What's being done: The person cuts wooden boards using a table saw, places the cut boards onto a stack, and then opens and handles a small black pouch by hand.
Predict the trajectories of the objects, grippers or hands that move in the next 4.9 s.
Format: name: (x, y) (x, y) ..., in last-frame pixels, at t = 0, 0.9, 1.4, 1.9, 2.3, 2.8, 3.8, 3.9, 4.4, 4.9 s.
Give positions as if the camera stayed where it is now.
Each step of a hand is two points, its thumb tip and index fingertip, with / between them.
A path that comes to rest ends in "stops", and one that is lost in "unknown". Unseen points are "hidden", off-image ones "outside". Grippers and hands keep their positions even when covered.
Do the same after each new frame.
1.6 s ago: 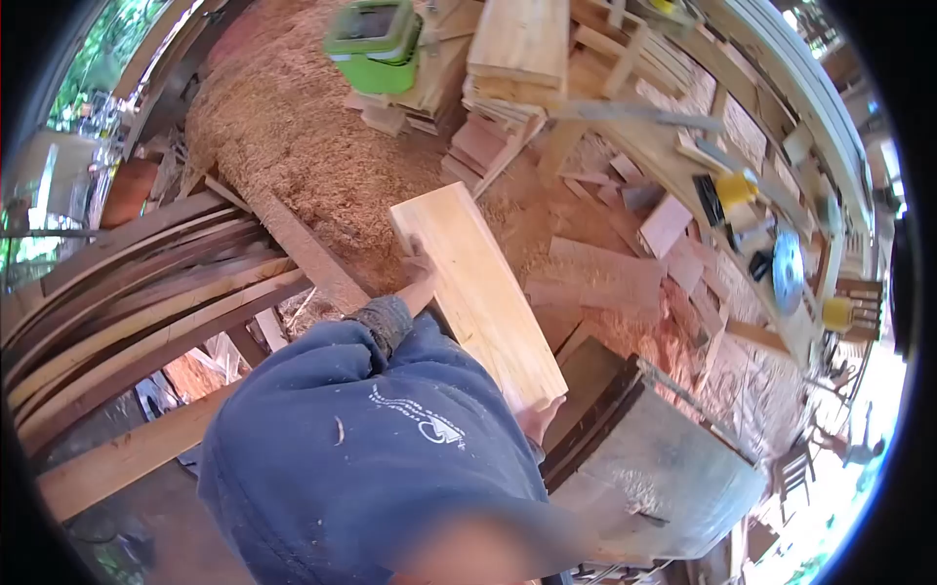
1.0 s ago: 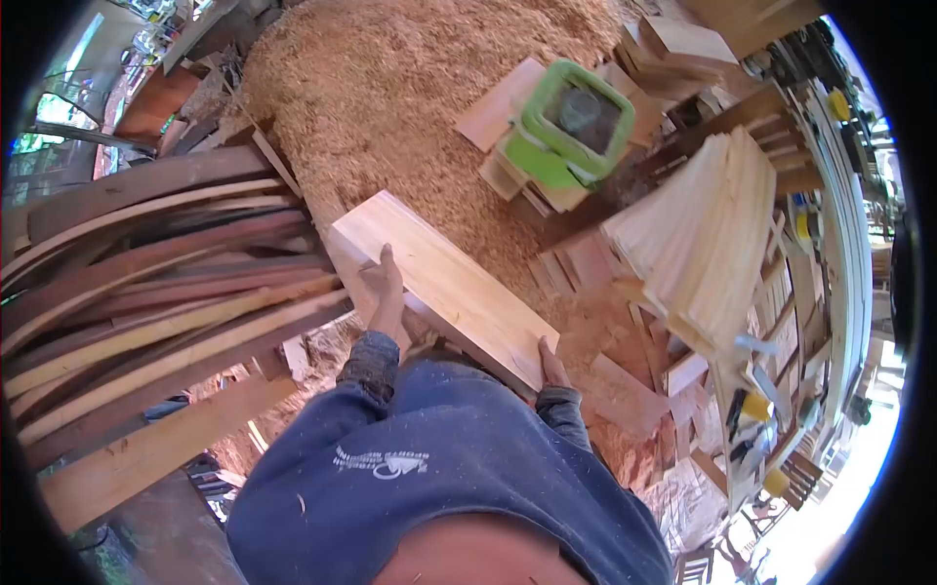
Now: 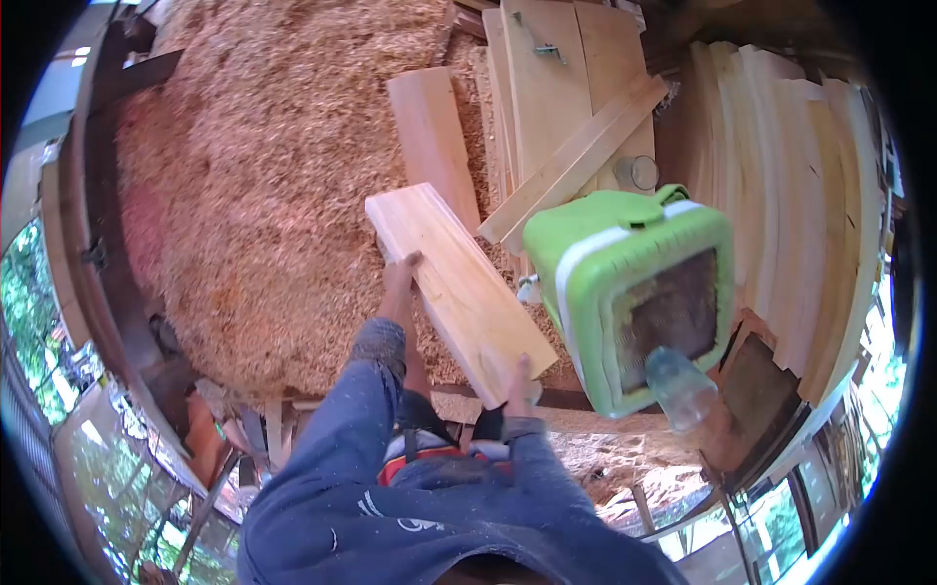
pale wooden board: (460, 290) (439, 151) (439, 151) hidden hidden hidden hidden hidden hidden hidden
yellowish wooden board with streaked grain: (849, 237) (849, 237) (849, 237) (849, 237) (849, 237) (849, 237) (819, 360) (818, 369) (797, 425) (766, 454)
left hand: (418, 250)/(417, 250) (317, 363)/(320, 369) unknown
right hand: (522, 353)/(523, 361) (455, 323)/(471, 316) (596, 425)/(587, 423) (550, 500)/(541, 495) (556, 459)/(549, 458) (819, 402)/(818, 396) (801, 445)/(792, 428) (805, 444)/(797, 427) (790, 489)/(788, 475) (745, 522)/(745, 513)

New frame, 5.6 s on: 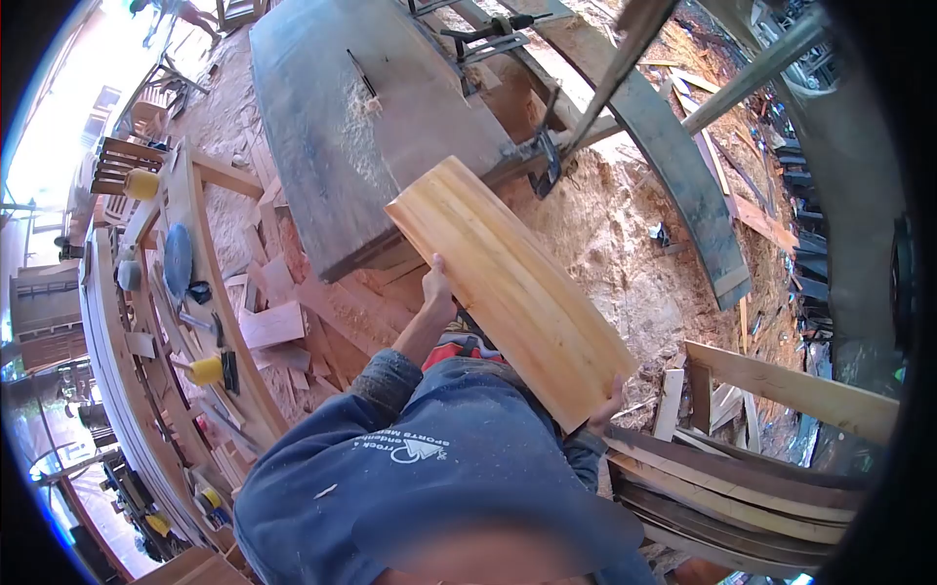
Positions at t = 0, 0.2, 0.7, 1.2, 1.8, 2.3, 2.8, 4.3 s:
yellowish wooden board with streaked grain: (512, 290) (494, 238) (450, 156) (450, 151) (435, 135) (415, 113) (408, 116) (372, 82)
left hand: (438, 257)/(455, 259) (440, 218)/(441, 230) (420, 155)/(407, 142) (423, 141)/(402, 134) (415, 129)/(385, 123) (402, 108)/(377, 104) (422, 151)/(398, 146) (404, 115)/(386, 113)
right hand: (622, 377)/(608, 362) (599, 346)/(588, 331) (538, 241)/(529, 241) (533, 233)/(524, 232) (521, 212)/(509, 211) (504, 181)/(493, 181) (486, 207)/(481, 234) (444, 153)/(417, 123)

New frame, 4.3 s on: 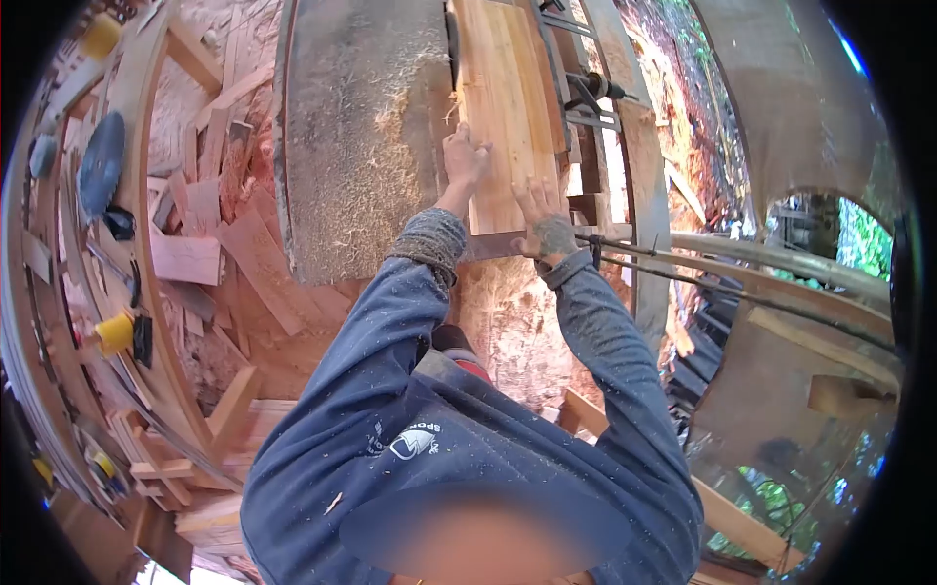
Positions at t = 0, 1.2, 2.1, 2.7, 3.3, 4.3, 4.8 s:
yellowish wooden board with streaked grain: (507, 110) (502, 49) outside outside outside outside (300, 46)
left hand: (489, 147)/(467, 126) (515, 101)/(508, 63) (470, 91)/(460, 64) (347, 62)/(327, 47) (342, 60)/(324, 45) (315, 68)/(304, 58) (269, 138)/(251, 133)
right hand: (523, 234)/(517, 185) (512, 167)/(504, 115) (501, 92)/(489, 45) (486, 13)/outside outside outside (299, 69)/(354, 64)

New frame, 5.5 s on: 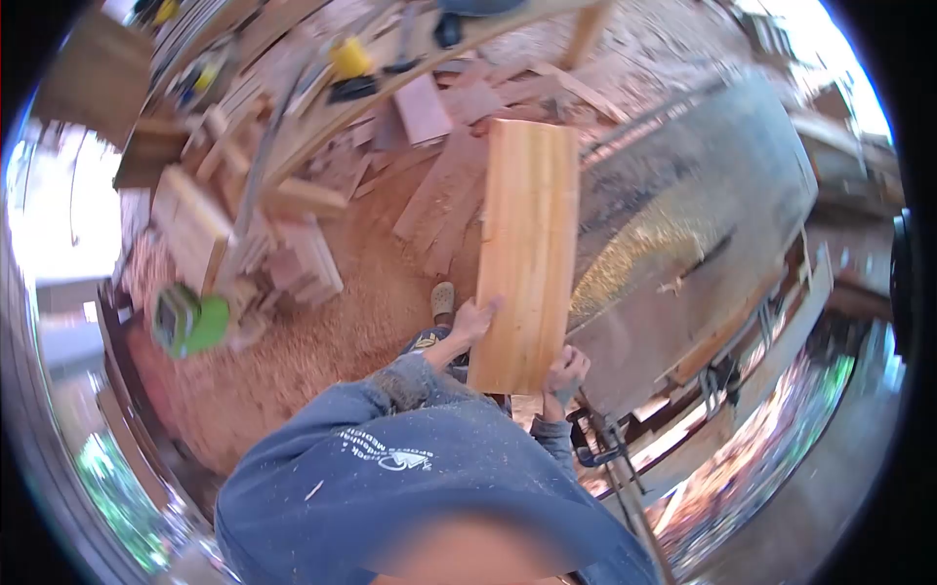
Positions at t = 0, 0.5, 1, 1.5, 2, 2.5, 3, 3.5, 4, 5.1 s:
yellowish wooden board with streaked grain: (527, 253) (413, 312) (286, 403) (243, 451) (200, 367) (204, 313) (213, 308) (216, 312) (216, 312) hidden
left hand: (501, 298)/(495, 307) (369, 348)/(379, 356) (264, 421)/(281, 427) (235, 454)/(244, 456) (195, 374)/(201, 383) (198, 326)/(200, 330) (214, 335)/(212, 334) (242, 425)/(247, 431) (232, 412)/(239, 413) (197, 282)/(212, 282)
right hand: (564, 350)/(569, 347) (443, 374)/(436, 369) (280, 397)/(297, 400) (247, 355)/(256, 346) (262, 384)/(270, 389) (228, 393)/(233, 400) (209, 371)/(212, 376) (205, 330)/(208, 330) (219, 352)/(224, 353) (210, 264)/(226, 266)

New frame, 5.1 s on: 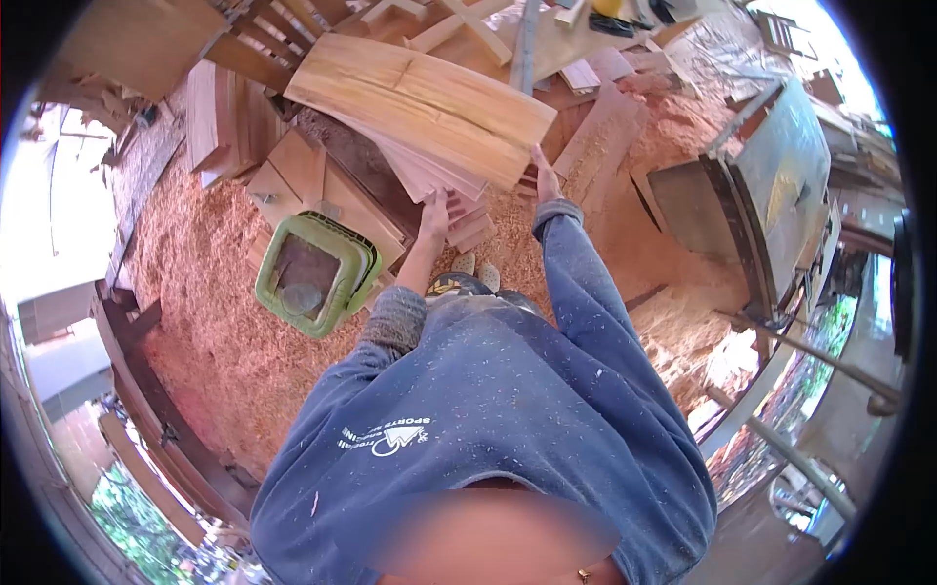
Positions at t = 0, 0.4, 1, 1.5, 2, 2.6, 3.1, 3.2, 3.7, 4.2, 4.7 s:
wooden board with a dark crack line: (422, 105) (422, 108) (518, 249) (568, 248) (697, 270) (747, 266) (748, 278) (749, 278) (762, 273) (771, 265) (782, 274)
left hand: (440, 187)/(453, 191) (440, 220)/(449, 229) (384, 191)/(410, 181) (578, 172)/(566, 163) (761, 228)/(755, 213) (816, 244)/(816, 221) (794, 276)/(803, 253) (793, 273)/(801, 253) (788, 245)/(787, 236) (793, 241)/(793, 231) (792, 251)/(804, 251)
right hand: (539, 146)/(521, 160) (517, 155)/(517, 165) (634, 342)/(615, 336) (646, 369)/(618, 360) (679, 388)/(674, 371) (710, 354)/(700, 339) (716, 358)/(714, 343) (721, 362)/(718, 346) (760, 347)/(752, 331) (765, 327)/(755, 316) (776, 340)/(768, 325)

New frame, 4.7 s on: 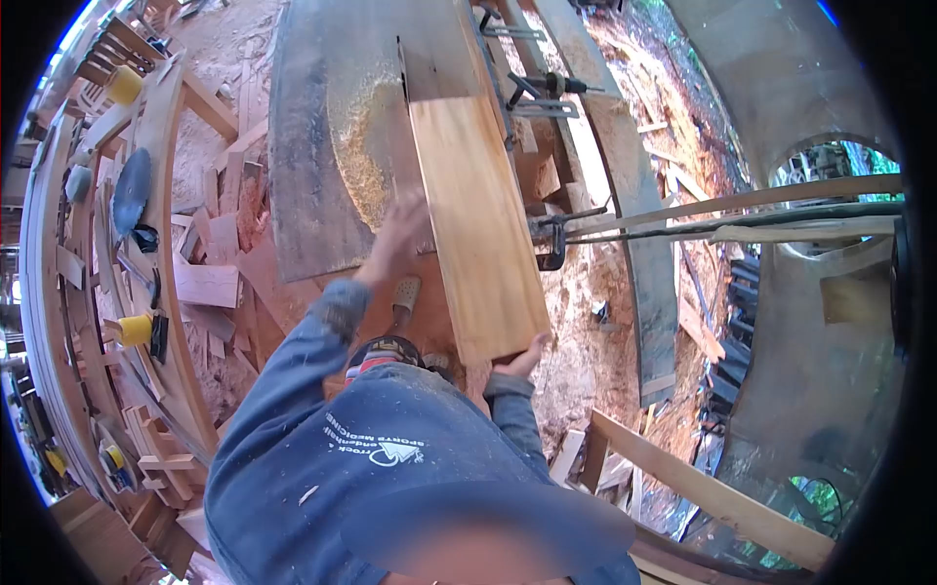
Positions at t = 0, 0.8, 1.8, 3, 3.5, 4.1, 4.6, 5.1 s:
wooden board with a dark crack line: (477, 227) (512, 226) (466, 270) (469, 206) (466, 173) (471, 190) (472, 184) (465, 140)
left hand: (426, 234)/(438, 203) (460, 248)/(470, 205) (425, 223)/(412, 229) (431, 167)/(415, 150) (430, 135)/(414, 121) (441, 192)/(442, 186) (437, 175)/(438, 173) (432, 146)/(426, 139)
right hand: (548, 331)/(527, 314) (549, 412)/(527, 392) (541, 382)/(527, 361) (534, 315)/(523, 302) (531, 281)/(516, 265) (468, 300)/(453, 312) (458, 274)/(453, 289) (458, 250)/(468, 250)

